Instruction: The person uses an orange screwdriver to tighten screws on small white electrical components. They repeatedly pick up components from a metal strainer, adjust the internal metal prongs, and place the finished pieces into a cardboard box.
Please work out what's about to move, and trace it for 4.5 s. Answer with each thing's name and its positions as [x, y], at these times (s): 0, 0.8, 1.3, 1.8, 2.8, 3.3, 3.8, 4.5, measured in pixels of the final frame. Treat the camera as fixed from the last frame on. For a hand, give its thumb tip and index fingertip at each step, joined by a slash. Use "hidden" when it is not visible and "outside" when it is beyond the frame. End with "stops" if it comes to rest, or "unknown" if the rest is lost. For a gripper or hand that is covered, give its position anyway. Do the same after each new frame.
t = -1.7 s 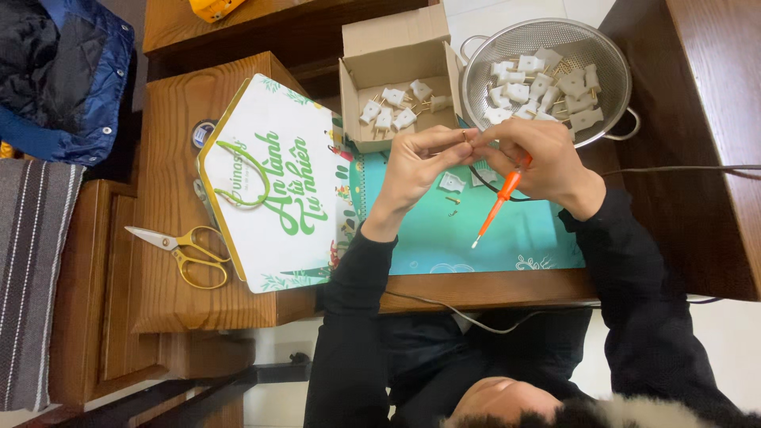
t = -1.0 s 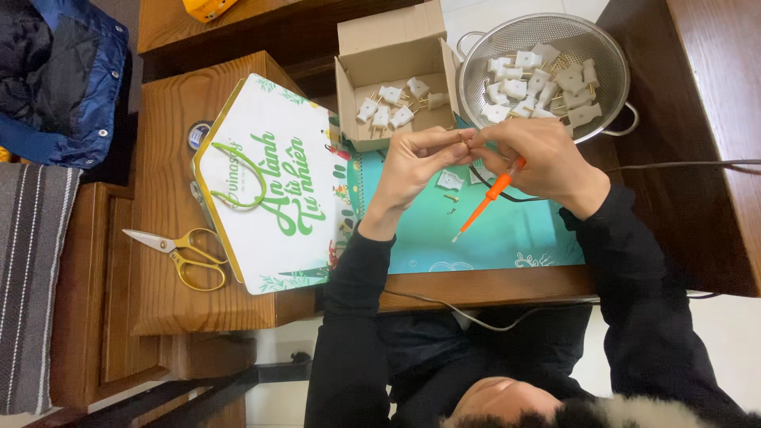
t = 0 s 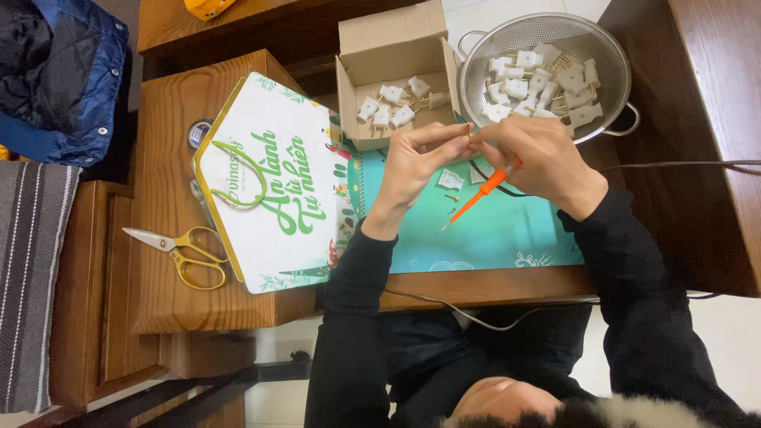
orange screwdriver: [484, 190] [481, 190] [481, 189] [480, 189] [483, 188] [480, 189] [474, 183] [523, 92]
dark electrical cord: [618, 166] [618, 167] [618, 168] [617, 167] [615, 171] [615, 170] [615, 171] [633, 153]
brass plug pin: [468, 132] [468, 132] [469, 132] [468, 132] [466, 128] [466, 128] [467, 126] [438, 106]
left hand: [466, 142]/[466, 125] [466, 141]/[467, 125] [467, 143]/[468, 126] [465, 144]/[466, 127] [464, 136]/[465, 120] [464, 137]/[463, 119] [464, 136]/[465, 118] [433, 116]/[437, 101]
right hand: [483, 137]/[476, 140] [487, 129]/[479, 139] [482, 136]/[478, 139] [479, 132]/[478, 140] [478, 132]/[476, 137] [484, 129]/[476, 137] [474, 132]/[477, 132] [526, 107]/[522, 64]

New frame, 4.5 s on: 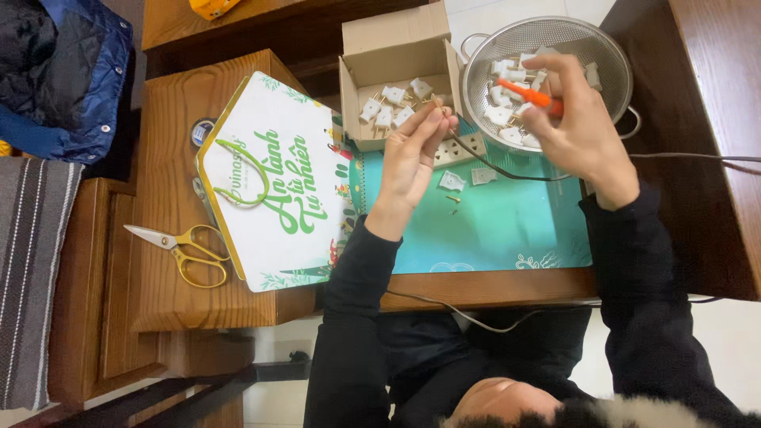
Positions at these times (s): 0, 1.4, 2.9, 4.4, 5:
orange screwdriver: [527, 94] [505, 112] [512, 106] stops
right hand: [530, 109]/[526, 66] [514, 106]/[511, 112] [521, 104]/[532, 102] [531, 94]/[540, 106] [515, 111]/[526, 105]

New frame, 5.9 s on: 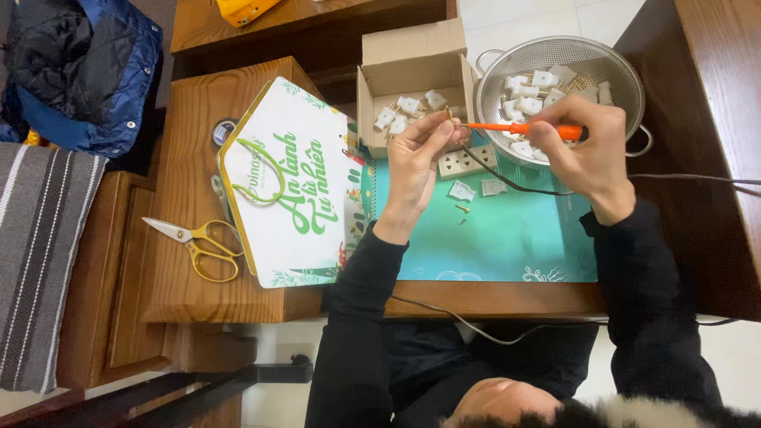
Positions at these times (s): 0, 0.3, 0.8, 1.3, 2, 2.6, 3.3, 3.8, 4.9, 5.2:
orange screwdriver: [517, 128] [522, 123] [515, 125] [520, 126] [513, 126] [488, 128] [491, 127] [496, 122] [507, 124] [564, 88]
dark electrical cord: [643, 176] [648, 173] [641, 170] [645, 172] [639, 170] [631, 170] [632, 165] [634, 166] [628, 160] [649, 148]
left hand: [448, 128]/[448, 115] [454, 130]/[453, 115] [448, 128]/[446, 113] [453, 130]/[452, 116] [447, 126]/[446, 114] [450, 127]/[447, 108] [457, 132]/[458, 117] [477, 144]/[463, 116] [471, 145]/[470, 137] [469, 164]/[475, 161]
right hand: [536, 121]/[532, 128] [531, 114]/[541, 117] [526, 122]/[532, 121] [521, 129]/[531, 125] [515, 130]/[515, 123] [481, 153]/[486, 134] [483, 146]/[483, 146] [488, 141]/[487, 143] [489, 138]/[496, 136] [543, 99]/[547, 111]

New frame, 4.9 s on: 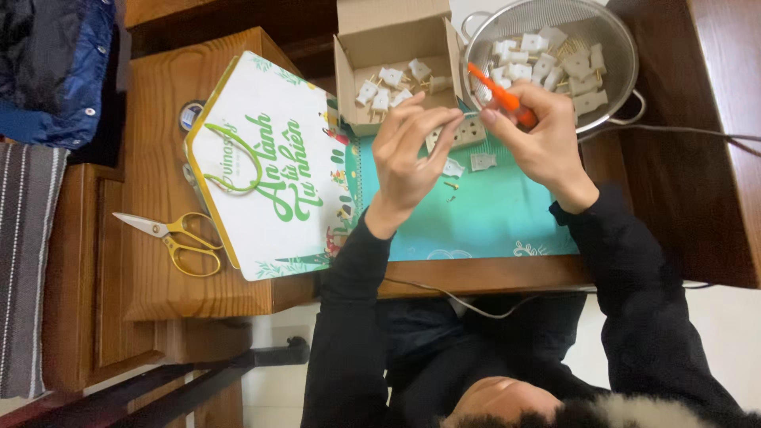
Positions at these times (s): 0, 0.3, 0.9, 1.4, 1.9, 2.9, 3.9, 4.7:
orange screwdriver: [498, 93] [560, 50] [550, 57] [536, 61] [522, 78] [500, 89] [498, 91] [481, 96]
dark electrical cord: [628, 127] [650, 114] [649, 116] [661, 115] [655, 120] [664, 126] stops
brass plug pin: [452, 184] [452, 184] hidden hidden [465, 107] [481, 108] [481, 106] [481, 114]
left hand: [460, 118]/[459, 109] [458, 137]/[464, 134] [430, 179]/[443, 187] [456, 156]/[463, 166] [457, 111]/[465, 105] [477, 116]/[482, 102] [484, 119]/[481, 100] [486, 121]/[485, 108]
right hand: [479, 109]/[486, 107] [537, 63]/[542, 76] [527, 69]/[534, 87] [516, 80]/[528, 95] [505, 95]/[514, 108] [481, 112]/[492, 113] [481, 109]/[488, 111] [480, 113]/[476, 84]

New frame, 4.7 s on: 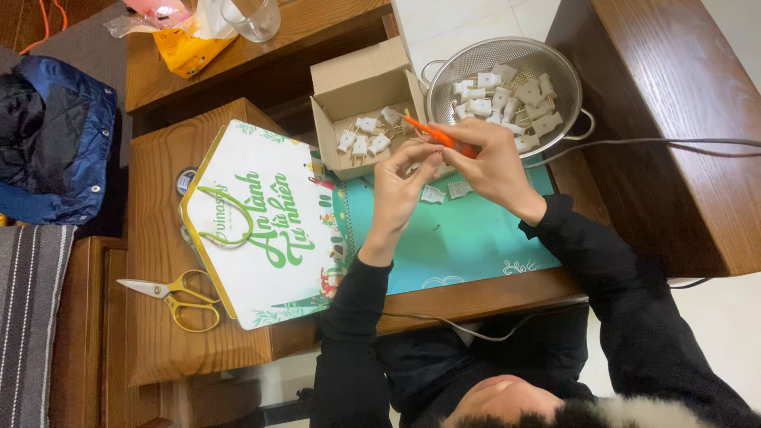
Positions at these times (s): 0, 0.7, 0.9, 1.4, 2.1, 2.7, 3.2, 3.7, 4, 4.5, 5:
orange screwdriver: [436, 136] [465, 117] [457, 129] [455, 133] [456, 133] [459, 135] [458, 133] [464, 123] stops
brass plug pin: [438, 151] [391, 130] [396, 133] [400, 137] stops
left hand: [444, 156]/[442, 145] [383, 139]/[384, 127] [388, 142]/[389, 130] [396, 144]/[397, 132] [398, 143]/[398, 132] [400, 142]/[401, 133] [400, 143]/[401, 134] [404, 144]/[406, 136] stops
right hand: [438, 150]/[430, 127] [461, 127]/[465, 108] [463, 132]/[463, 125] [461, 129]/[458, 126] [462, 129]/[458, 127] [467, 124]/[461, 127] [480, 115]/[472, 115] [477, 119]/[484, 100] [481, 121]/[492, 94] [487, 108]/[480, 98] [497, 101]/[485, 107]

